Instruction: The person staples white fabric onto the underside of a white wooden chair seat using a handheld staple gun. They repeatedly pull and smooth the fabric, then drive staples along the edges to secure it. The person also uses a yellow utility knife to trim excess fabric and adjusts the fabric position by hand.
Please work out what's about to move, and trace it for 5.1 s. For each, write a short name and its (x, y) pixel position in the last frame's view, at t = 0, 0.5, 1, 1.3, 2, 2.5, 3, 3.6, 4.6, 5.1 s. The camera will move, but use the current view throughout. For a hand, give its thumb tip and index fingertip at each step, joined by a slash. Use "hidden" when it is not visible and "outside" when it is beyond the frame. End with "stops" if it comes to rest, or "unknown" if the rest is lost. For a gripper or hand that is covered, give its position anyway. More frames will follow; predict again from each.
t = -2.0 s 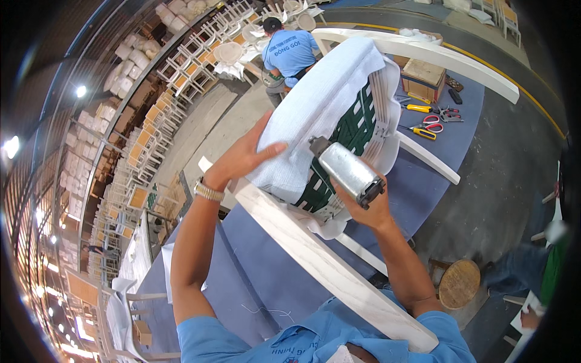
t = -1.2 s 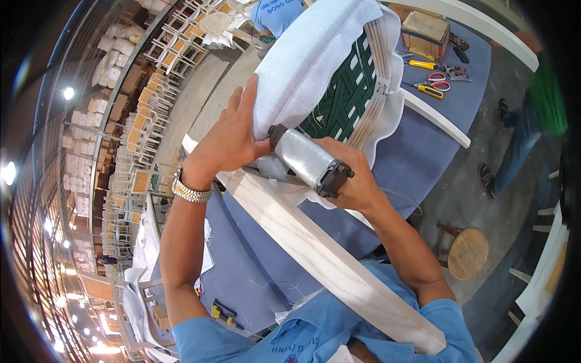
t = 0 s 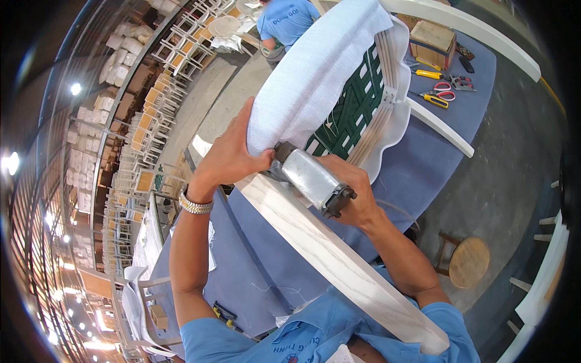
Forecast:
silver pneumatic staple gun: (312, 179) (317, 176) (311, 180) (312, 179) (314, 183) (312, 187) (306, 193) (304, 190) (413, 209) (430, 219)
left hand: (264, 156)/(251, 101) (266, 153)/(252, 100) (269, 160)/(256, 96) (268, 161)/(254, 94) (266, 157)/(256, 97) (291, 115)/(264, 83) (292, 117)/(264, 83) (291, 116)/(262, 82) (241, 196)/(266, 166) (239, 188)/(265, 161)
right hand: (313, 197)/(307, 162) (314, 195)/(311, 162) (310, 201)/(304, 163) (314, 200)/(306, 165) (315, 203)/(308, 164) (315, 206)/(307, 168) (307, 212)/(301, 173) (311, 214)/(301, 174) (410, 225)/(416, 212) (432, 235)/(432, 215)

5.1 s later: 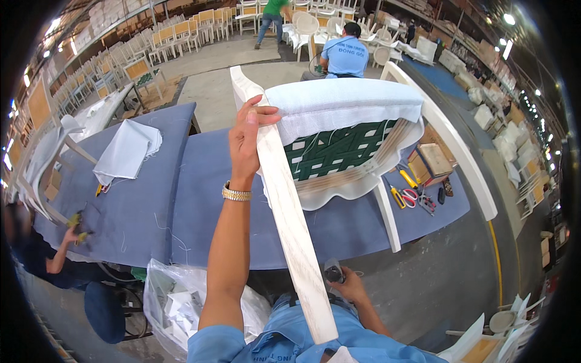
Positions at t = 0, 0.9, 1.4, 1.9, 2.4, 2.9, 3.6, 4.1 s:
silver pneumatic staple gun: (333, 271) (342, 227) stops
left hand: (253, 114)/(278, 118) (256, 118)/(270, 119) (252, 107)/(240, 110) (245, 83)/(227, 83) (240, 89)/(228, 87) (250, 86)/(236, 84) (392, 97)/(367, 94) (369, 132)/(357, 81)
right hand: (328, 283)/(337, 270) (326, 239)/(326, 225) (288, 30)/(275, 21) (292, 89)/(266, 71) (318, 107)/(285, 88) (405, 96)/(392, 86) (408, 66)/(391, 63) (396, 59)/(379, 60)

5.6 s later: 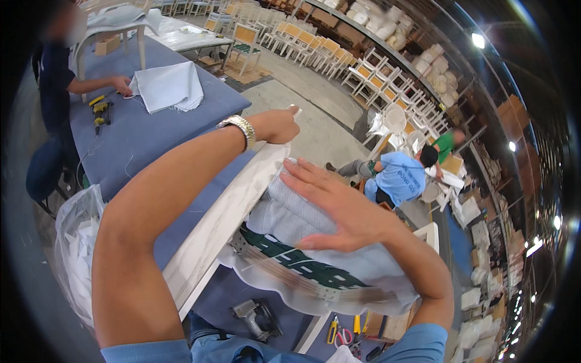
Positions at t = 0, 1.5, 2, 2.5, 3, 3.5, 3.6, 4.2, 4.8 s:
silver pneumatic staple gun: (255, 319) (250, 311) (370, 332) (392, 313) (391, 315) stops
left hand: (287, 133)/(290, 109) (435, 219)/(426, 197) (428, 223)/(398, 227) (428, 253)/(402, 246) (425, 274)/(418, 246) (418, 296)/(425, 265) (430, 300)/(435, 274) (418, 256)/(405, 245) (440, 246)/(437, 236)
right hand: (300, 234)/(291, 163) (231, 315)/(242, 303) (337, 328)/(349, 319) (364, 311)/(390, 306) (366, 313)/(392, 306) (364, 313)/(385, 307) (365, 313)/(381, 309) (357, 313)/(375, 308) (358, 311)/(375, 308)

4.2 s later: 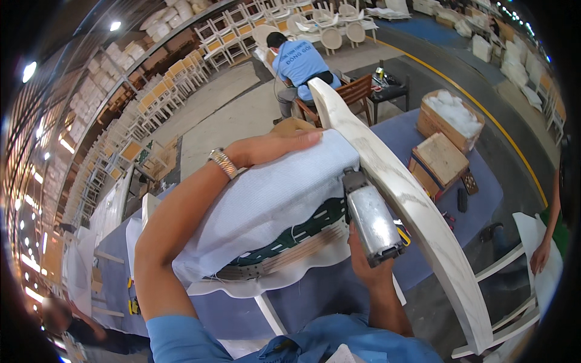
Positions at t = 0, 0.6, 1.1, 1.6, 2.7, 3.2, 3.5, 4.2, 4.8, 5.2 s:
silver pneumatic staple gun: (371, 217) (378, 213) (378, 214) (354, 227) (372, 222) (357, 223) (333, 234) (369, 220) (366, 223) (319, 243)
left hand: (318, 137)/(318, 131) (291, 117)/(303, 97) (312, 137)/(311, 141) (311, 194)/(318, 129) (292, 137)/(299, 145) (309, 201)/(313, 132) (297, 199)/(316, 131) (277, 220)/(298, 144) (300, 201)/(300, 140) (281, 207)/(292, 140)
right hand: (348, 239)/(361, 216) (351, 234)/(362, 215) (359, 224)/(361, 218) (335, 246)/(352, 215) (354, 236)/(351, 224) (340, 248)/(345, 225) (322, 256)/(329, 234) (345, 235)/(345, 227) (339, 245)/(348, 226) (309, 262)/(321, 233)

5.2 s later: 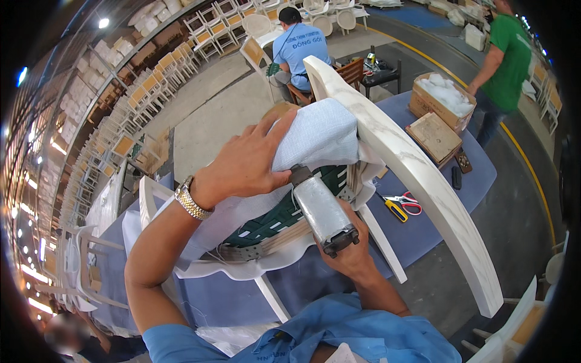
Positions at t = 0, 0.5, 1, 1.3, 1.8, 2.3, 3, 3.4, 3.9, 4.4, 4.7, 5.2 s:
silver pneumatic staple gun: (322, 210) (326, 215) (370, 204) (371, 195) (364, 201) (332, 217) (311, 221) (335, 211) (349, 204) (346, 207) (348, 209) (345, 206)
left hand: (282, 176)/(291, 110) (286, 177)/(294, 112) (291, 249)/(313, 186) (241, 91)/(264, 89) (283, 123)/(294, 124) (280, 176)/(290, 123) (270, 179)/(292, 123) (283, 253)/(304, 197) (268, 119)/(281, 130) (278, 75)/(288, 76) (263, 125)/(277, 135) (277, 158)/(282, 120)
right hand: (312, 230)/(324, 199) (312, 230)/(323, 203) (342, 217)/(348, 205) (345, 209)/(349, 203) (338, 216)/(343, 201) (312, 238)/(325, 205) (297, 246)/(312, 205) (311, 233)/(324, 207) (332, 219)/(336, 207) (323, 225)/(333, 208) (322, 228)/(330, 210) (319, 226)/(329, 206)

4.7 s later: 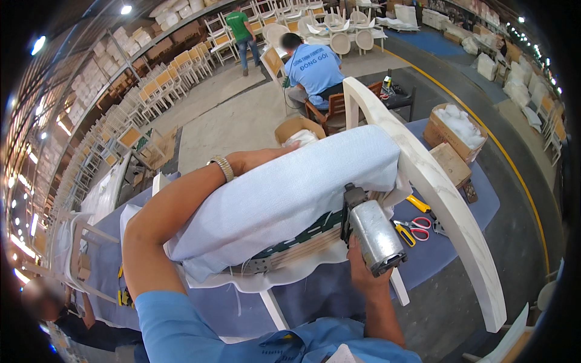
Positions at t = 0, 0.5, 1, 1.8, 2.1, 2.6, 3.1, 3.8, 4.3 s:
silver pneumatic staple gun: (374, 231) (370, 227) (342, 244) (367, 230) (365, 229) (328, 251) (323, 248) (364, 231) (334, 253)
left hand: (298, 139)/(305, 150) (319, 176)/(323, 137) (303, 198)/(326, 148) (299, 165)/(312, 118) (295, 158)/(301, 141) (295, 207)/(311, 146) (283, 222)/(320, 165) (300, 186)/(305, 143) (286, 213)/(296, 145)
right hand: (347, 248)/(356, 231) (343, 246)/(356, 226) (320, 265)/(336, 235) (342, 243)/(350, 231) (337, 247)/(351, 226) (312, 270)/(328, 237) (310, 273)/(329, 235) (339, 252)/(351, 232) (311, 277)/(326, 243)

